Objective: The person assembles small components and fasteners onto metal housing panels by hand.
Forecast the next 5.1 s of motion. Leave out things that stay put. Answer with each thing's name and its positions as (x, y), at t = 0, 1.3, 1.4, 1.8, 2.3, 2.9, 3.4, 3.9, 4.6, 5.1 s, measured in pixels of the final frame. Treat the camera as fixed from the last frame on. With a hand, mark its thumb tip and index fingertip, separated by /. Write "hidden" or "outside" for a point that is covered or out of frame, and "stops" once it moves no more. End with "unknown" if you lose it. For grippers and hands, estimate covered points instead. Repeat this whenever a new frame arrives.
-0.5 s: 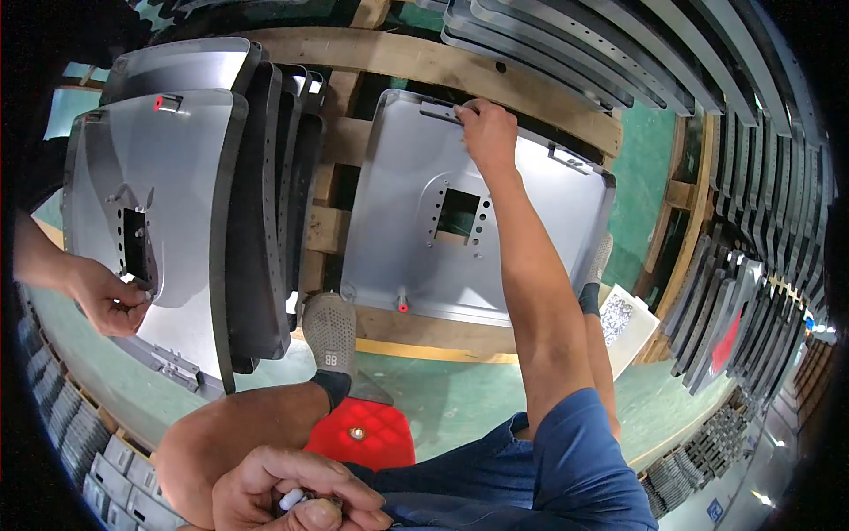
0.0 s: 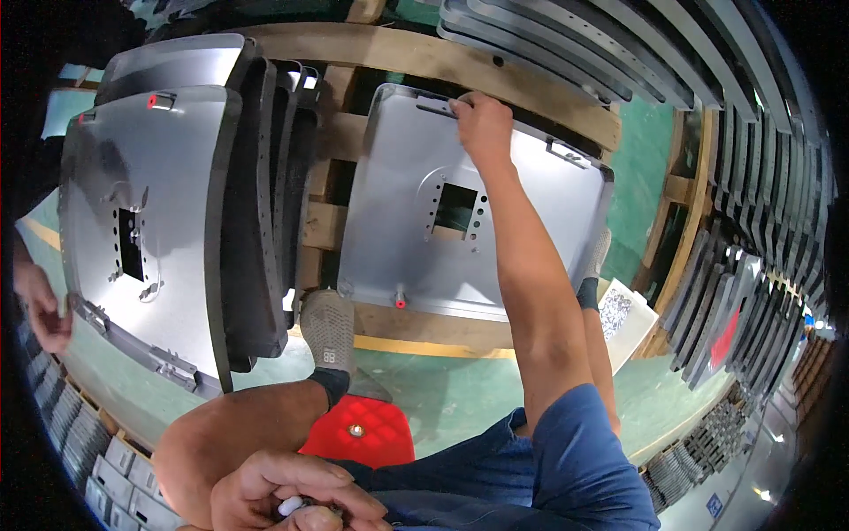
handful of small white plugs: (293, 506) (257, 491) (264, 478) (313, 496) (320, 528) hidden hidden hidden hidden (348, 528)
small white plug: hidden hidden hidden (323, 512) (491, 228) (457, 105) (447, 106) (447, 106) hidden hidden
left hand: (328, 519)/(335, 469) (293, 480)/(293, 429) (277, 474)/(291, 407) (273, 495)/(324, 443) (277, 508)/(345, 473) (276, 497)/(357, 483) (268, 501)/(340, 486) (265, 505)/(344, 492) outside/(338, 529) (315, 516)/(361, 488)
right hand: (455, 102)/(462, 105) (448, 110)/(459, 103) (433, 134)/(444, 124) outside (483, 254)/(481, 227) (459, 101)/(461, 97) (452, 103)/(456, 98) (449, 107)/(452, 102) (576, 197)/(587, 200) (580, 253)/(584, 254)

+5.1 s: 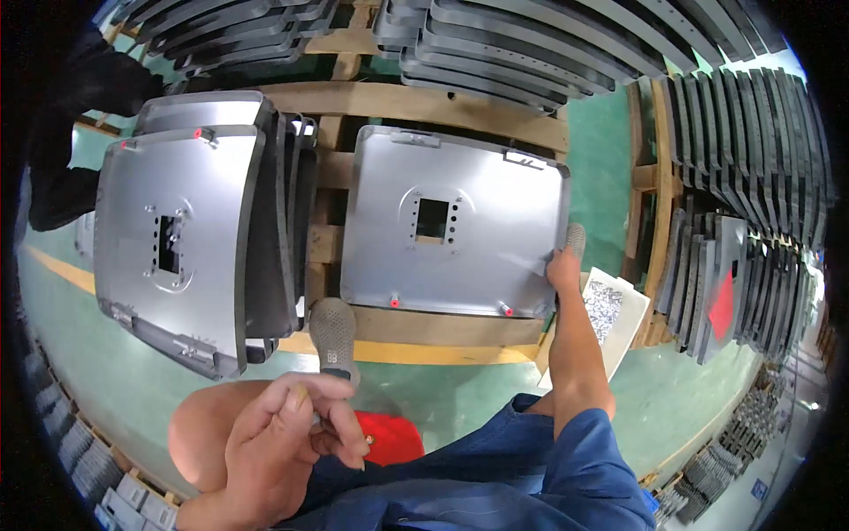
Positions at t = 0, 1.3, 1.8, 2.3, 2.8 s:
grey metal housing panel with red caps: (447, 222) (524, 327) hidden (136, 276) (169, 243)
left hand: (289, 390)/(336, 390) (432, 344)/(425, 364) (127, 468)/(178, 491) (148, 395)/(158, 412) (173, 390)/(182, 403)
right hand: (556, 250)/(562, 251) (630, 396)/(633, 371) (735, 469)/(729, 476) (231, 204)/(220, 189) (255, 87)/(266, 84)

